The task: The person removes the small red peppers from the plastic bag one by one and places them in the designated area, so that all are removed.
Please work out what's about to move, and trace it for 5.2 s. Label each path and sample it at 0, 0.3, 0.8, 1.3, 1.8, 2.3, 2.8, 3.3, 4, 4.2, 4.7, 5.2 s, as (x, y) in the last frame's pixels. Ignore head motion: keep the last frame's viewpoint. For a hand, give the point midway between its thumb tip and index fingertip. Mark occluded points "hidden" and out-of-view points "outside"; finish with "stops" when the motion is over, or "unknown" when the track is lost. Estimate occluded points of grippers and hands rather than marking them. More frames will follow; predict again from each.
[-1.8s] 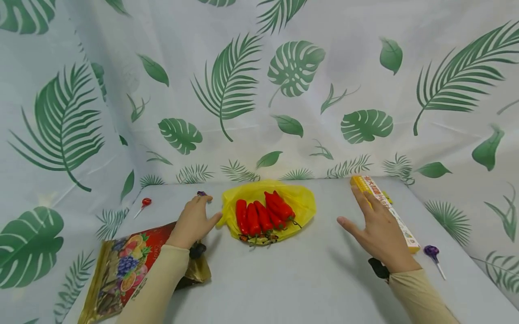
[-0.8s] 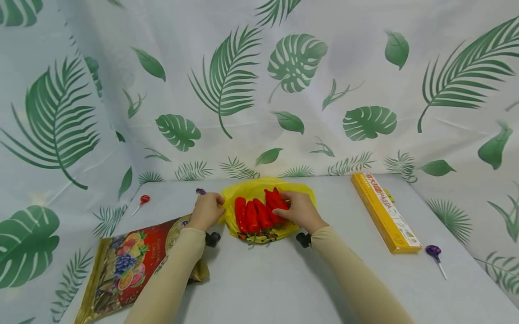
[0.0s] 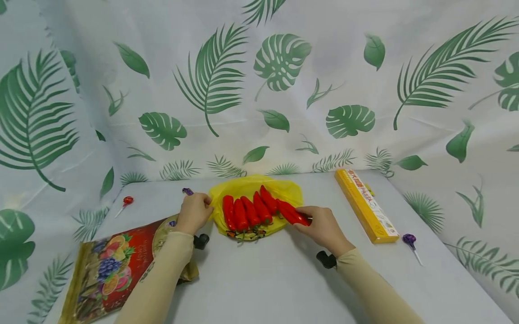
red chili pepper: (293, 214) (318, 224) (341, 233) stops
red chili pepper: (268, 200) (268, 200) (268, 200) (268, 200) (268, 200) (268, 200) (263, 197) (264, 198) (296, 214) (306, 224) (326, 240) (334, 242)
right hand: (303, 217) (328, 228) (348, 237) (350, 235) (344, 226) (306, 208) (278, 200) (280, 201) (309, 218) (320, 228) (337, 245) (344, 247)

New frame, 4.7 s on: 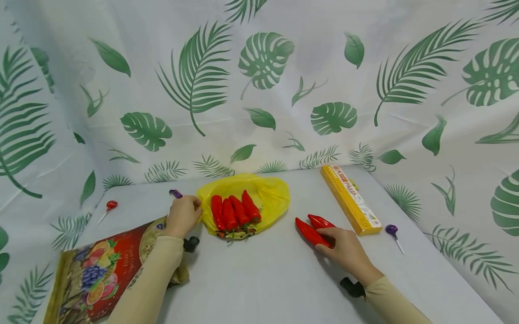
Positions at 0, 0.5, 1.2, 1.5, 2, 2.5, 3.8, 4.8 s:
red chili pepper: (312, 234) (320, 235) (319, 233) (316, 235) (310, 235) (330, 244) stops
red chili pepper: (251, 207) (251, 207) (251, 207) (251, 207) (251, 207) (251, 207) (293, 234) (312, 244)
right hand: (324, 239) (331, 241) (333, 239) (332, 239) (322, 231) (276, 210) (305, 239) (326, 249)

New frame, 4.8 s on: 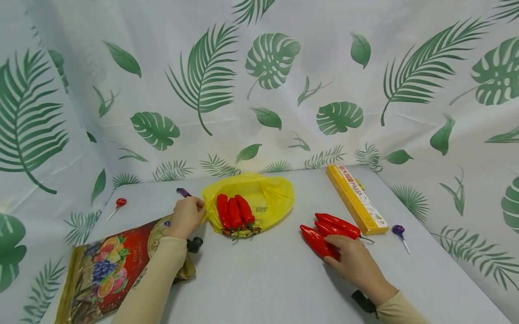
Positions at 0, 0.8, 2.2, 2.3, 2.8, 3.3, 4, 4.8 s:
red chili pepper: (245, 210) (245, 210) (272, 241) (280, 250) (308, 252) (314, 250) (320, 251) (320, 251)
right hand: (331, 248) (269, 220) (283, 246) (290, 254) (318, 261) (325, 260) (276, 230) (243, 213)

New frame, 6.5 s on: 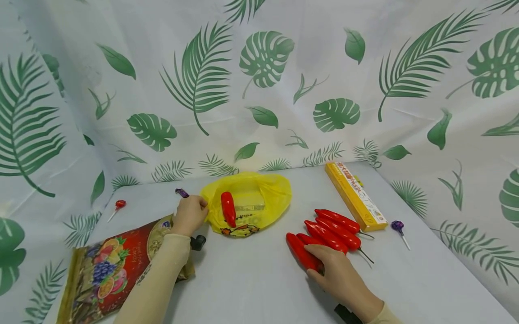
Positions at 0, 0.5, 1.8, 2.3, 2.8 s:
red chili pepper: (228, 208) (228, 208) (225, 206) (226, 209) (244, 225)
right hand: (312, 260) (317, 267) (234, 207) (237, 208) (255, 226)

